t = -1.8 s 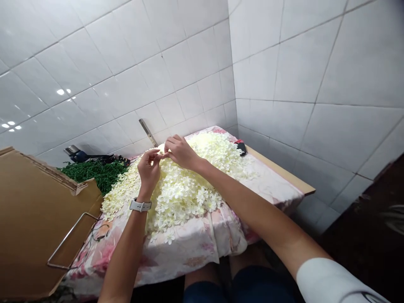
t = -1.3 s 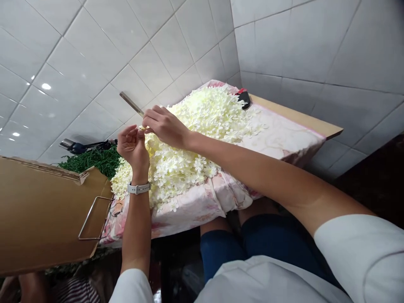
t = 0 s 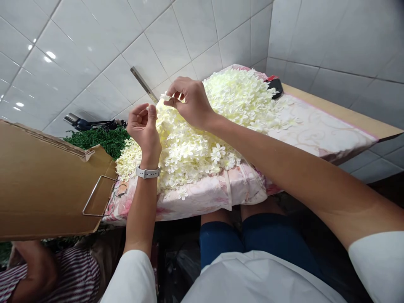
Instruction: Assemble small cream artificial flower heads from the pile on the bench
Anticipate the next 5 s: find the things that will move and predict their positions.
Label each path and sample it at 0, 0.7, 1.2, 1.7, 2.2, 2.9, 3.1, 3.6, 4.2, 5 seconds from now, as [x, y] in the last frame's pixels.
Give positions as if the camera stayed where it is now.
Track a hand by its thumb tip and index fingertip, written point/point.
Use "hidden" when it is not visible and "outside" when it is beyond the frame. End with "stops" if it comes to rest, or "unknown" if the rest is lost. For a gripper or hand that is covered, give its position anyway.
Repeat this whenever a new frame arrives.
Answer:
small cream artificial flower head: [164, 98] [154, 107] [156, 107] [158, 103] [155, 107] [157, 106] [157, 107] [148, 108] [144, 107] [159, 106]
left hand: [154, 105]/[147, 106] [157, 108]/[151, 106] [159, 107]/[154, 106] [156, 107]/[152, 102] [157, 109]/[149, 109] [157, 107]/[149, 109] [157, 107]/[149, 112] [148, 105]/[139, 115] [140, 106]/[139, 107] [162, 109]/[161, 109]
right hand: [167, 100]/[169, 102] [156, 114]/[154, 108] [156, 109]/[159, 111] [148, 107]/[166, 104] [148, 114]/[160, 111] [150, 109]/[170, 104] [149, 110]/[173, 98] [147, 108]/[168, 95] [154, 97]/[162, 94] [154, 108]/[170, 99]

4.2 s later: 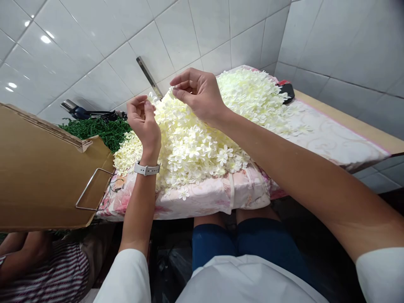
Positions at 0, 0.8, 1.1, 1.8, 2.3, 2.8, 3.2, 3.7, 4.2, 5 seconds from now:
small cream artificial flower head: [151, 98] [169, 98] [166, 99] [166, 97] [167, 97] [159, 99] [153, 97] [166, 99] [165, 98] [159, 95]
left hand: [146, 97]/[145, 98] [171, 102]/[169, 102] [164, 99]/[162, 104] [165, 101]/[164, 99] [166, 103]/[164, 99] [159, 97]/[158, 100] [154, 98]/[154, 99] [171, 101]/[167, 96] [161, 97]/[161, 98] [159, 97]/[159, 100]
right hand: [163, 88]/[172, 86] [164, 99]/[180, 93] [160, 100]/[180, 93] [160, 103]/[176, 94] [158, 105]/[178, 95] [159, 102]/[178, 94] [166, 86]/[176, 85] [159, 96]/[169, 93] [164, 97]/[174, 90] [162, 88]/[177, 88]

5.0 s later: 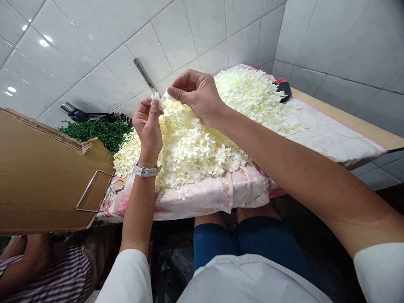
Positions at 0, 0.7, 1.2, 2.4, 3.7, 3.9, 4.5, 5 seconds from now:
left hand: [156, 99]/[157, 102] [163, 101]/[158, 101] [157, 99]/[160, 96] [160, 100]/[160, 101] [157, 100]/[153, 99] [155, 100]/[154, 100] [155, 109]/[158, 103] [142, 109]/[143, 103]
right hand: [158, 89]/[174, 89] [153, 104]/[167, 107] [167, 85]/[182, 92] [169, 98]/[170, 102] [157, 87]/[177, 99] [160, 85]/[172, 94] [166, 98]/[173, 101] [173, 99]/[171, 94]

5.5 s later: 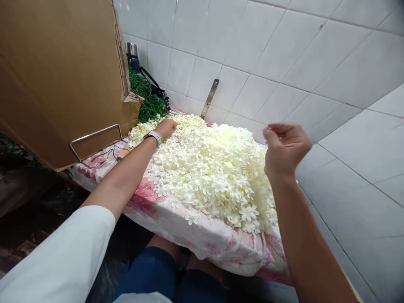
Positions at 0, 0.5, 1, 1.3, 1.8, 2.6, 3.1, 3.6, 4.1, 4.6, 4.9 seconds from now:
small cream artificial flower head: hidden hidden [283, 87] [300, 80] [312, 81] [311, 80] [318, 74] [318, 69] [329, 52] [321, 72] [305, 79]
left hand: [178, 132]/[176, 132] [173, 125]/[174, 128] [294, 75]/[283, 81] [315, 68]/[300, 77] [316, 74]/[298, 79] [313, 90]/[318, 69] [314, 90]/[335, 57] [320, 85]/[312, 63] [331, 66]/[319, 44] [332, 73]/[313, 62] [315, 87]/[297, 78]
right hand: [265, 129]/[269, 127] [247, 117]/[246, 117] [277, 94]/[285, 114] [305, 78]/[296, 108] [323, 82]/[307, 114] [314, 74]/[322, 83] [332, 60]/[321, 76] [321, 67]/[313, 79] [338, 57]/[324, 70] [312, 70]/[317, 83] [306, 75]/[305, 93]

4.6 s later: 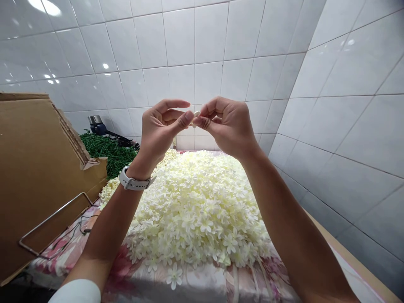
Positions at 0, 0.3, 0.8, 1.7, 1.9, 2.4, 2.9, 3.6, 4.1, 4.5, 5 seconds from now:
small cream artificial flower head: [195, 117] [189, 124] [191, 107] [188, 107] [191, 108] [185, 111] [192, 113] [190, 106] [187, 113] [187, 120] [185, 161]
left hand: [198, 118]/[190, 111] [201, 125]/[189, 122] [195, 110]/[184, 111] [193, 109]/[181, 112] [197, 114]/[185, 112] [195, 115]/[179, 115] [198, 118]/[188, 114] [192, 108]/[185, 105] [191, 116]/[182, 118] [192, 120]/[185, 122] [187, 162]/[187, 157]
right hand: [186, 119]/[201, 122] [179, 126]/[197, 131] [182, 114]/[200, 115] [182, 111]/[197, 115] [185, 110]/[199, 117] [180, 115]/[189, 125] [191, 117]/[198, 123] [184, 107]/[198, 114] [184, 114]/[195, 126] [187, 120]/[198, 125] [186, 163]/[184, 161]

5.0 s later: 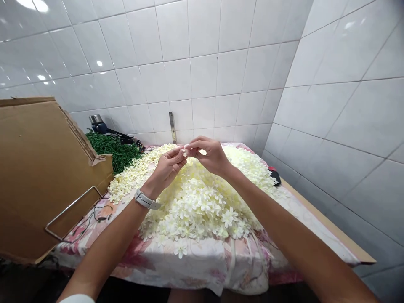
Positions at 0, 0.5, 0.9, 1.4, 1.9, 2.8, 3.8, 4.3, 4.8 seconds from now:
small cream artificial flower head: [186, 151] [193, 160] [191, 158] [188, 158] [190, 159] stops
left hand: [187, 152]/[187, 148] [193, 158]/[192, 153] [190, 155]/[187, 152] [188, 154]/[187, 152] [190, 154]/[189, 153] [192, 158]/[191, 154] stops
right hand: [186, 153]/[184, 152] [196, 158]/[194, 159] [195, 153]/[200, 153] [203, 152]/[207, 146] [211, 143]/[212, 145] [196, 153]/[198, 156] [198, 152]/[198, 153] [195, 157]/[195, 161] [192, 159]/[192, 160]

